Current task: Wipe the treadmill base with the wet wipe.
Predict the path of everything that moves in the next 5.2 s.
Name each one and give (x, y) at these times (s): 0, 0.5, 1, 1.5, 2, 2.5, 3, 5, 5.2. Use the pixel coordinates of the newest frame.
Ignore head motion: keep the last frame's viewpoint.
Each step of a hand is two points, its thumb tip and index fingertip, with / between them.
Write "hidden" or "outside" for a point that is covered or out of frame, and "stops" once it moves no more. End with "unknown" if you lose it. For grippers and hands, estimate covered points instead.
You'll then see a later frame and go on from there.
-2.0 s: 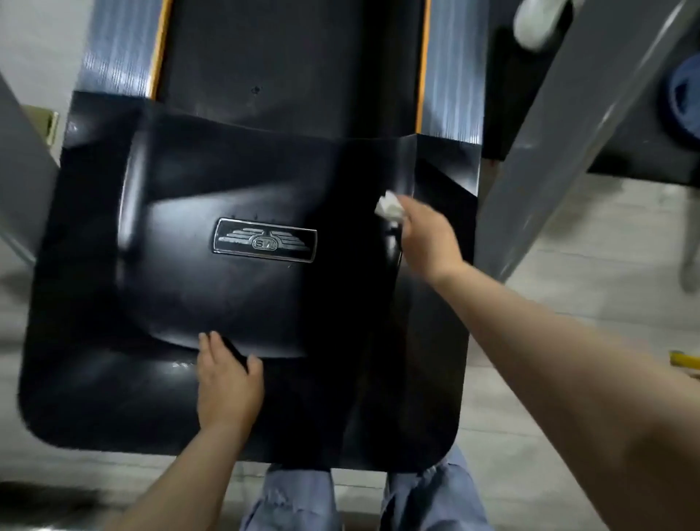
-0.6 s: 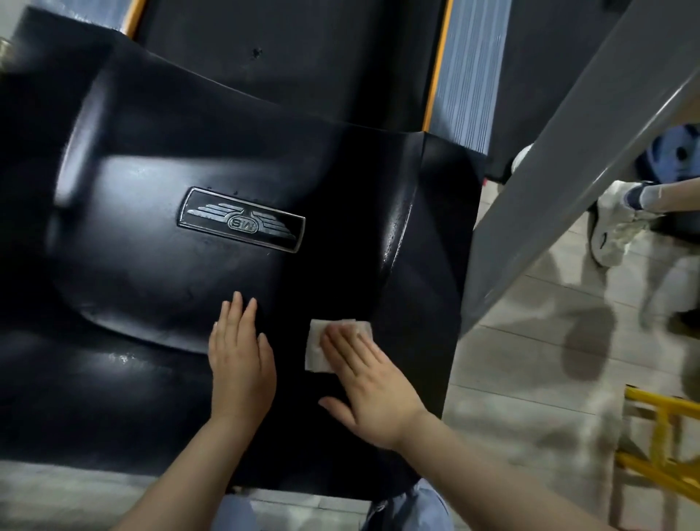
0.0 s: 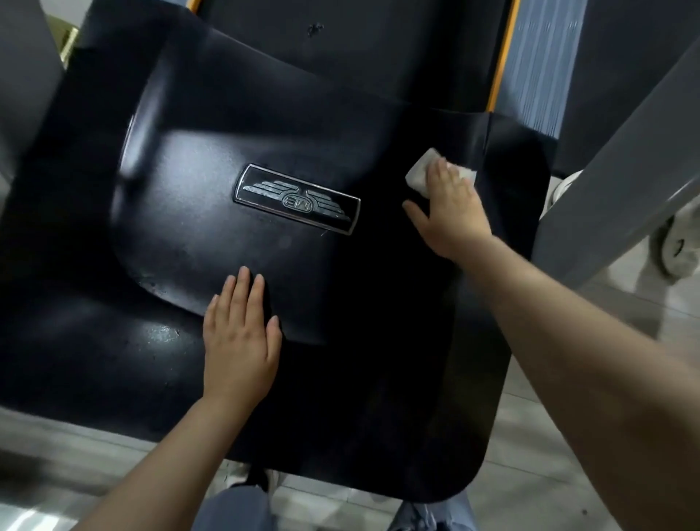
white wet wipe: (433, 174) (390, 199) (392, 229) (431, 135) (326, 339) (330, 158) (309, 247) (291, 129) (256, 132)
left hand: (270, 314)/(253, 277) (269, 315)/(252, 279) (270, 317)/(256, 280) (268, 316)/(255, 281) (263, 313)/(258, 279) (267, 311)/(258, 278) (267, 310)/(258, 280) (206, 284)/(190, 247) (160, 270)/(131, 239)
right hand: (408, 204)/(439, 167) (384, 238)/(392, 193) (378, 275)/(389, 231) (413, 155)/(435, 131) (352, 371)/(325, 330) (376, 187)/(359, 170) (318, 294)/(321, 243) (331, 136)/(316, 135) (292, 167)/(273, 158)

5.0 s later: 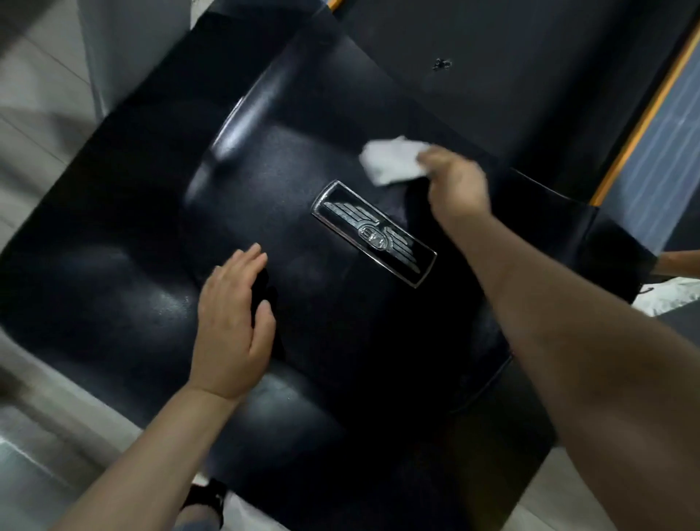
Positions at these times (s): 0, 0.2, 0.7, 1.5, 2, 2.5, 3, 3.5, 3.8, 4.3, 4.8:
white wet wipe: (394, 160) (361, 154) (407, 115) (279, 179) (313, 86) (345, 29) (277, 34) (166, 255) (255, 340) (394, 377) (225, 499)
left hand: (263, 298)/(259, 252) (220, 264)/(203, 222) (215, 274)/(205, 227) (189, 269)/(172, 225) (184, 266)/(172, 226) (191, 266)/(172, 225) (191, 272)/(172, 227) (185, 266)/(171, 229) (182, 271)/(168, 226) (218, 413)/(192, 375) (216, 528)/(207, 473)
right hand: (433, 181)/(416, 173) (384, 201)/(366, 184) (440, 131)/(428, 122) (308, 205)/(286, 193) (328, 138)/(306, 110) (338, 77)/(335, 54) (315, 63)/(313, 42) (231, 304)/(206, 270) (320, 378)/(287, 349) (449, 424)/(424, 377) (284, 514)/(245, 474)

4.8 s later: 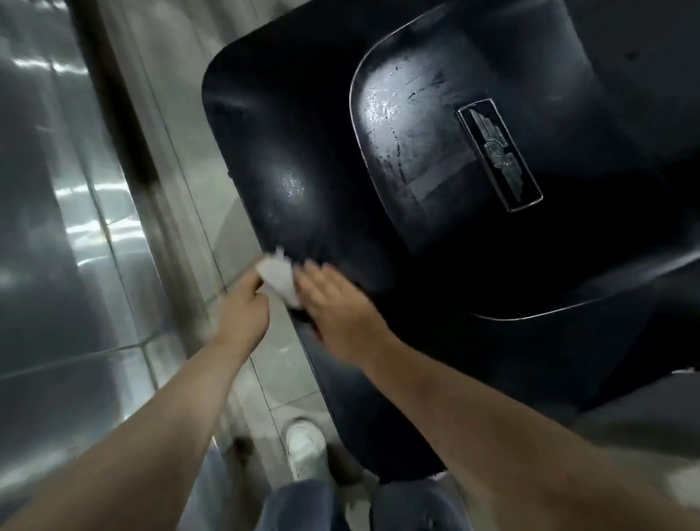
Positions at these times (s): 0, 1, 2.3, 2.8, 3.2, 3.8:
white wet wipe: (279, 277) (306, 358) (429, 323) (500, 306) (459, 392) (576, 314)
left hand: (259, 299)/(271, 261) (290, 347)/(297, 311) (372, 359)/(347, 313) (380, 358)/(353, 312) (433, 385)/(443, 344) (469, 381)/(486, 344)
right hand: (309, 320)/(300, 270) (328, 413)/(316, 359) (444, 361)/(463, 307) (501, 350)/(533, 300) (463, 422)/(493, 374) (552, 338)/(611, 321)

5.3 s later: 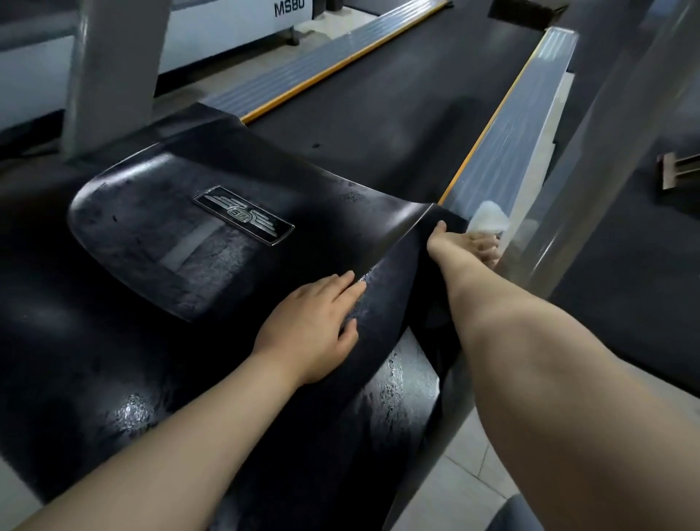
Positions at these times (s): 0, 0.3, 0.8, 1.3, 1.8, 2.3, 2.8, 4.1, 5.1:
white wet wipe: (488, 220) (451, 209) (388, 316) (391, 409) (399, 442) (412, 490) outside outside outside
left hand: (351, 322)/(357, 283) (354, 326)/(358, 287) (348, 327)/(355, 295) (310, 407)/(323, 369) (273, 510)/(257, 446) (267, 514)/(252, 450) (267, 513)/(254, 451) outside outside
right hand: (441, 219)/(492, 233) (432, 219)/(464, 220) (396, 373)/(411, 331) (439, 477)/(423, 421) (415, 494)/(417, 476) (412, 492)/(412, 483) outside/(374, 530) outside outside

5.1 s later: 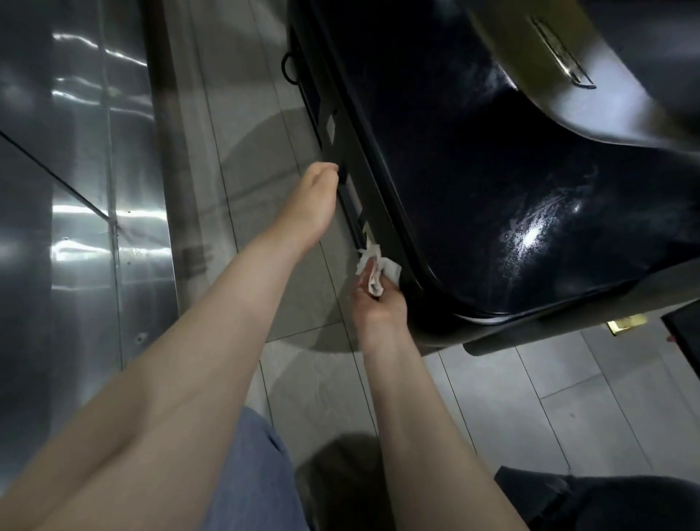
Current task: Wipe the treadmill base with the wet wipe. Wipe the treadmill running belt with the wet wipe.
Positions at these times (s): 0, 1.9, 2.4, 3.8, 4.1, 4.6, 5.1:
white wet wipe: (377, 269) (359, 258) (419, 354) (548, 330) (667, 278) outside outside
left hand: (330, 170)/(339, 164) (342, 165)/(352, 156) (439, 231)/(455, 207) (586, 269)/(598, 247) (586, 270)/(596, 247) (676, 270)/(694, 243) outside
right hand: (378, 268)/(374, 258) (367, 268)/(367, 261) (429, 353)/(433, 345) (530, 345)/(525, 339) (672, 296)/(679, 273) outside outside

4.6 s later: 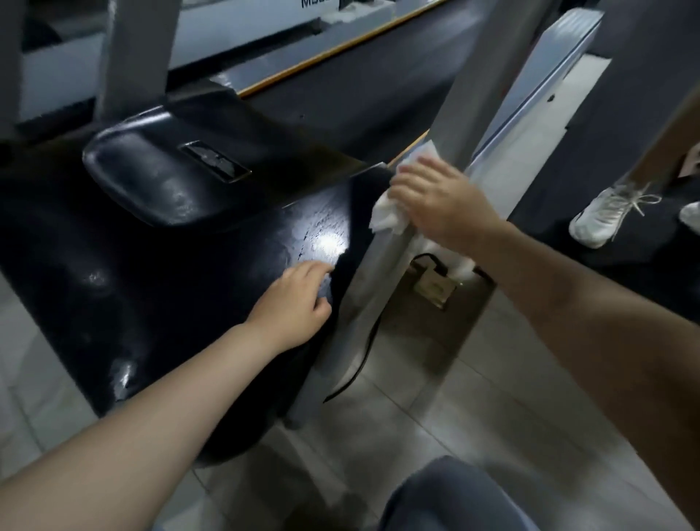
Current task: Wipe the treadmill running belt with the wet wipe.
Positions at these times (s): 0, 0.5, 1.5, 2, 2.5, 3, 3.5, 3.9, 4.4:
white wet wipe: (398, 197) (469, 39) outside outside outside outside outside outside outside
left hand: (322, 300)/(330, 268) (427, 211)/(395, 185) (498, 38)/(492, 18) outside outside outside outside outside outside
right hand: (408, 202)/(395, 192) (487, 42)/(474, 33) outside outside outside outside outside outside outside

